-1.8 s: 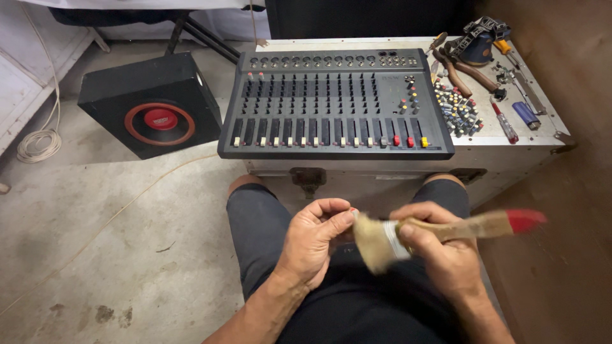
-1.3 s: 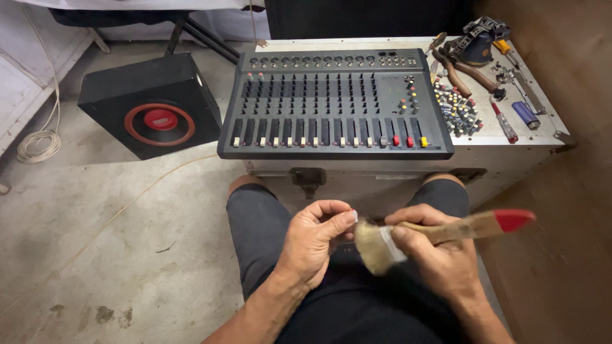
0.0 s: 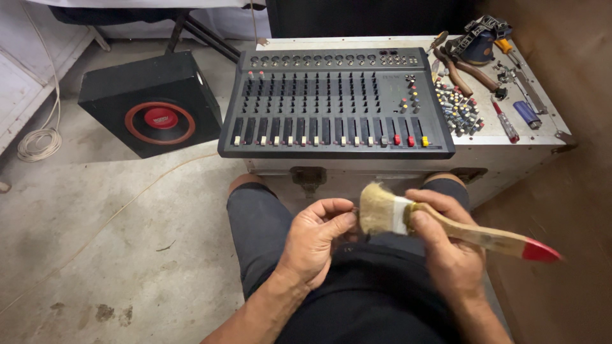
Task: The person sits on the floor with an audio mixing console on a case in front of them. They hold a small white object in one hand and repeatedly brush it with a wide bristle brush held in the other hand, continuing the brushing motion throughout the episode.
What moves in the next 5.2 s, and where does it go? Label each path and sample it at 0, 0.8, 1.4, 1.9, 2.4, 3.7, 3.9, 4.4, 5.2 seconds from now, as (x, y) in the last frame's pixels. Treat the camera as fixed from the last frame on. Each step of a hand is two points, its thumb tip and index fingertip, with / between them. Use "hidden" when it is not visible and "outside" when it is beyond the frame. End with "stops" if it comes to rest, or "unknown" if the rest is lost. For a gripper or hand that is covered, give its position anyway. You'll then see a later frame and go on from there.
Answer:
wide bristle brush with red-tipped wooden handle: (453, 228) (457, 227) (455, 227) (453, 230) (454, 230) (465, 224) (451, 227) (462, 222) (469, 207)
right hand: (421, 217)/(415, 200) (418, 217)/(409, 212) (414, 215)/(407, 209) (420, 215)/(414, 197) (422, 215)/(417, 199) (430, 210)/(420, 202) (418, 218)/(407, 211) (429, 212)/(419, 205) (462, 187)/(441, 175)

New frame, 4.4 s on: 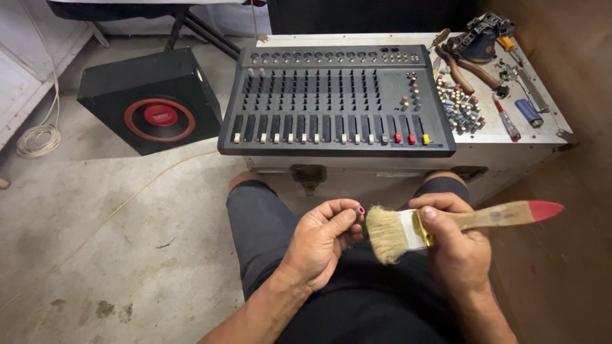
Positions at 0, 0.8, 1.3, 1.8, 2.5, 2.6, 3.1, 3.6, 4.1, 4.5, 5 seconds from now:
wide bristle brush with red-tipped wooden handle: (463, 221) (470, 206) (459, 205) (438, 223) (455, 219) (455, 219) (452, 219) (447, 219) (446, 218) (458, 213) (457, 213)
left hand: (350, 212)/(356, 209) (344, 211)/(357, 205) (347, 211)/(354, 203) (345, 208)/(347, 202) (343, 208)/(346, 199) (342, 206)/(347, 198) (342, 206)/(352, 199) (352, 212)/(361, 205) (351, 214)/(362, 206) (348, 211)/(357, 204) (347, 209)/(346, 206)
right hand: (430, 211)/(419, 204) (463, 185)/(442, 173) (437, 194)/(430, 173) (406, 223)/(395, 206) (421, 216)/(413, 202) (421, 214)/(413, 198) (416, 215)/(408, 200) (416, 216)/(403, 200) (416, 212)/(406, 195) (431, 198)/(424, 180) (430, 199)/(420, 181)

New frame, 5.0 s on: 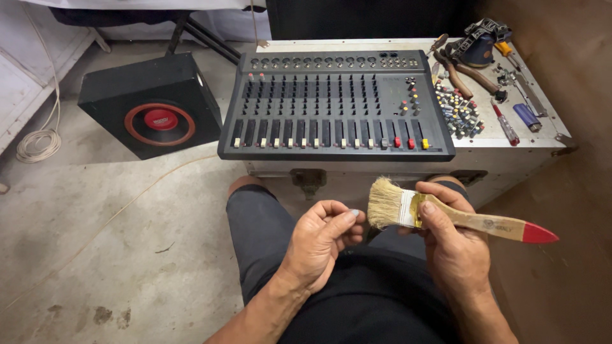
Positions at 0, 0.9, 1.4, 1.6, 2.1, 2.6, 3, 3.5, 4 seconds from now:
wide bristle brush with red-tipped wooden handle: (457, 218) (460, 220) (456, 220) (457, 220) (456, 219) (443, 221) (458, 221) stops
right hand: (430, 204)/(420, 186) (433, 208)/(420, 194) (428, 204)/(420, 187) (428, 204)/(420, 189) (428, 204)/(418, 189) (415, 214)/(403, 199) (429, 206)/(420, 192) stops

